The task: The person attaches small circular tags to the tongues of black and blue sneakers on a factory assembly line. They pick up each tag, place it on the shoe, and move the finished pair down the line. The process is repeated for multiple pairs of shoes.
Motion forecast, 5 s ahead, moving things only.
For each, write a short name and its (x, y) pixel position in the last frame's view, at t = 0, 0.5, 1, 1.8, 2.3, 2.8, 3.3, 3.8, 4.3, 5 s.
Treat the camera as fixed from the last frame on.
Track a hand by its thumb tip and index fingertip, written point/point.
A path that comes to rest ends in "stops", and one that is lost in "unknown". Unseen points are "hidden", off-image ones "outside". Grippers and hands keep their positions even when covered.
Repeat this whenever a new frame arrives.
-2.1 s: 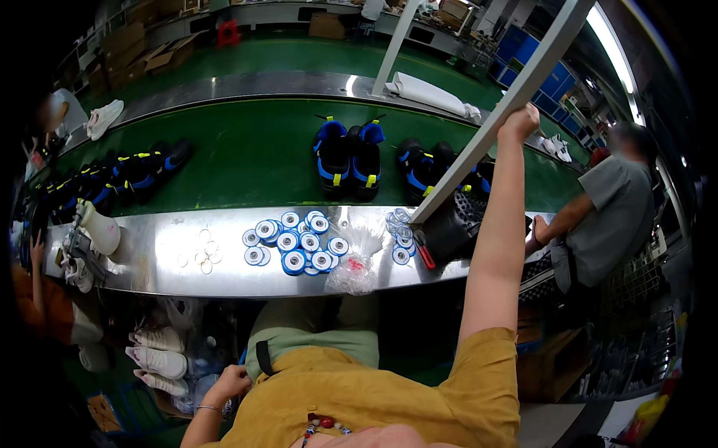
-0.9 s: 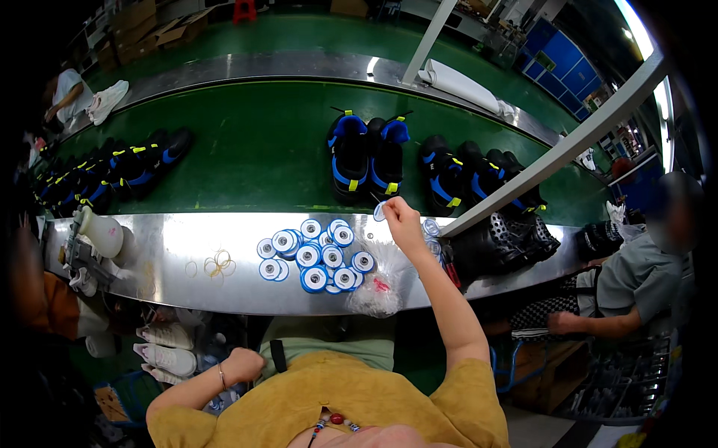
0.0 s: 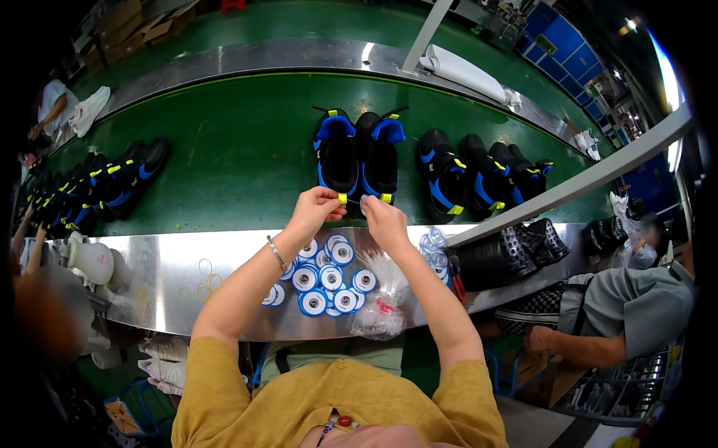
black and blue sneaker: (337, 157) (337, 157) (337, 157) (337, 157) (337, 157) (337, 157) (306, 165) (299, 170) (297, 170) (293, 172)
round blue and white tag: (363, 205) (337, 219) (330, 215) (317, 209) (312, 207) (306, 209) (296, 210) stops
left hand: (338, 199)/(339, 196) (305, 202)/(305, 205) (328, 186)/(329, 189) (310, 190)/(320, 181) (312, 191)/(317, 165) (312, 193)/(316, 167) (298, 135)/(290, 116) (292, 151)/(304, 150) (298, 161)/(304, 156) (285, 168)/(275, 147)
right hand: (365, 206)/(368, 204) (330, 210)/(330, 206) (335, 176)/(335, 176) (326, 186)/(324, 182) (322, 185)/(325, 177) (317, 189)/(318, 176) (328, 145)/(333, 138) (318, 152)/(314, 143) (318, 157)/(314, 144) (292, 146)/(286, 136)

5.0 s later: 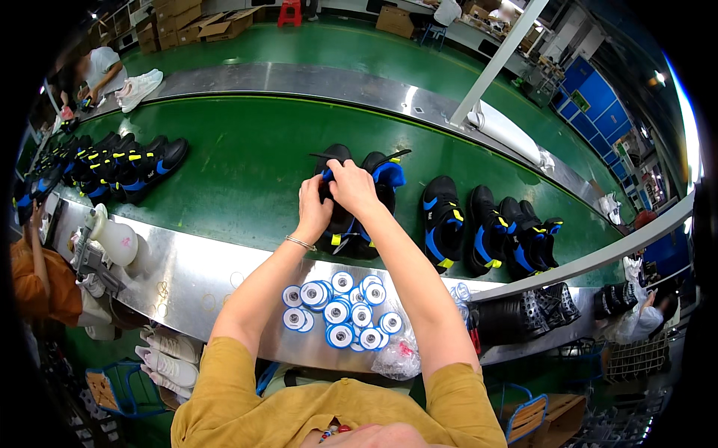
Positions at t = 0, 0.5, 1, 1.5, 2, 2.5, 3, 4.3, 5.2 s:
black and blue sneaker: (335, 204) (344, 195) (348, 198) (336, 199) (331, 198) (306, 200) (282, 204) stops
black and blue sneaker: (381, 190) (381, 190) (381, 190) (381, 190) (381, 190) (364, 207) (355, 211) (346, 211) (327, 200)
left hand: (327, 198)/(321, 176) (334, 212)/(326, 185) (337, 224)/(341, 187) (333, 228)/(314, 186) (326, 227)/(323, 190) (316, 189)/(323, 168) (340, 195)/(340, 178) (332, 207)/(337, 189) (297, 214)/(304, 201)
right hand: (340, 179)/(335, 168) (350, 219)/(347, 211) (381, 196)/(385, 187) (364, 218)/(349, 194) (350, 218)/(339, 195) (351, 239)/(357, 229) (375, 205)/(369, 195) (350, 215)/(343, 201) (352, 197)/(350, 198)

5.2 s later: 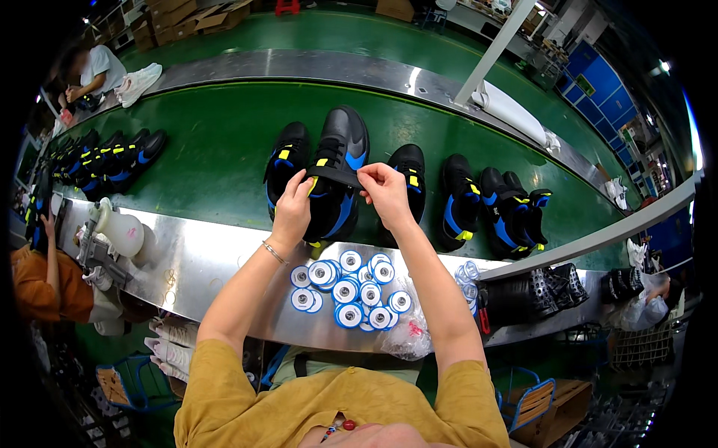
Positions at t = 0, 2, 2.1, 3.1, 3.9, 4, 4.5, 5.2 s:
black and blue sneaker: (334, 177) (356, 227) stops
left hand: (304, 192)/(311, 179) (421, 338)/(429, 312) (421, 339)/(428, 313) (424, 293)/(427, 291) (393, 267)/(386, 255) (392, 268)/(385, 255) (406, 266)/(402, 264) (395, 272)/(392, 267)
right hand: (360, 174)/(357, 174) (441, 270)/(441, 271) (444, 268)/(445, 270) (430, 281)/(427, 281) (427, 290)/(424, 284) (431, 292)/(429, 286) (431, 284)/(430, 269) (413, 271)/(417, 260)

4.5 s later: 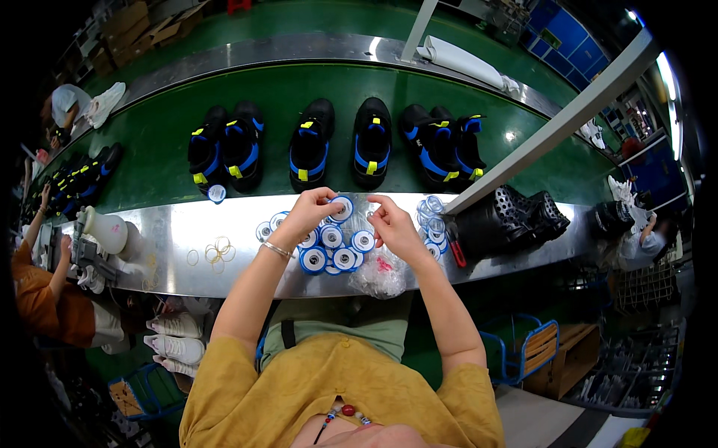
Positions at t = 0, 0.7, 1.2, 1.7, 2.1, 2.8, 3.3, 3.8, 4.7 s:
round blue and white tag: (340, 208) (326, 204) (327, 208) (324, 210) (323, 211) (318, 212) (305, 225) (305, 199) (295, 177)
left hand: (343, 206)/(341, 205) (325, 209)/(322, 204) (328, 211)/(325, 208) (323, 215)/(321, 208) (321, 213)/(321, 206) (319, 216)/(318, 213) (303, 210)/(306, 216) (272, 181)/(275, 180) (264, 167)/(264, 167)
right hand: (370, 218)/(367, 204) (341, 204)/(344, 194) (334, 199)/(334, 195) (327, 202)/(331, 198) (331, 204)/(329, 202) (324, 208)/(322, 203) (312, 218)/(309, 215) (304, 190)/(307, 190) (297, 165)/(295, 162)

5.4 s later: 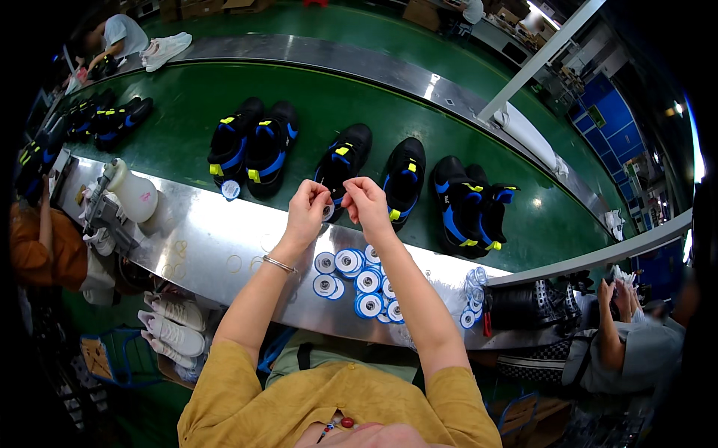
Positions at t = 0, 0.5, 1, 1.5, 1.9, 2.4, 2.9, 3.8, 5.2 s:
round blue and white tag: (326, 209) (327, 210) (333, 207) (337, 210) (347, 218) (362, 231) stops
round blue and white tag: hidden hidden hidden hidden hidden (417, 264) (424, 259) (446, 265) (458, 246)
left hand: (326, 193)/(326, 194) (324, 189)/(327, 181) (332, 196)/(328, 173) (336, 193)/(333, 175) (379, 211)/(380, 213) (422, 255)/(421, 249) (426, 262)/(425, 248) (458, 261)/(453, 261) (454, 236)/(452, 236)
right hand: (345, 185)/(341, 187) (337, 189)/(338, 191) (336, 192)/(342, 190) (346, 193)/(348, 192) (386, 204)/(380, 200) (493, 247)/(489, 248) (477, 276)/(473, 276) (456, 265)/(455, 267) (463, 251)/(466, 248)

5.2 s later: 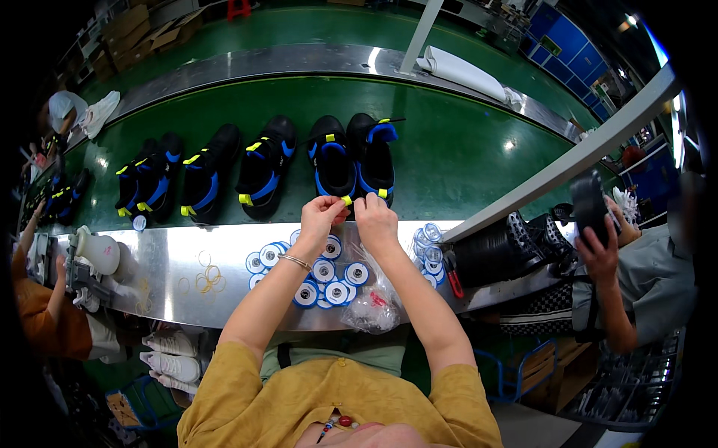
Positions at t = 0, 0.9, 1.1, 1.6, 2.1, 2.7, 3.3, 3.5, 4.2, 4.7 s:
black and blue sneaker: (332, 160) (332, 160) (332, 160) (332, 160) (332, 160) (332, 160) (312, 169) (307, 169) stops
round blue and white tag: (356, 208) (348, 205) (346, 204) (342, 210) (337, 214) (334, 214) (320, 215) stops
left hand: (342, 200)/(343, 200) (342, 190)/(343, 193) (337, 191)/(337, 193) (327, 195)/(331, 186) (325, 200)/(327, 180) (324, 198)/(320, 179) (309, 162)/(315, 160) (305, 162)/(310, 161) (298, 163)/(303, 139) (303, 173)/(290, 156)
right hand: (361, 213)/(362, 209) (353, 187)/(350, 185) (356, 190)/(354, 189) (340, 190)/(340, 191) (331, 197)/(332, 197) (329, 199)/(329, 198) (332, 176)/(330, 171) (328, 173)/(323, 160) (326, 153)/(323, 146) (326, 147)/(315, 135)

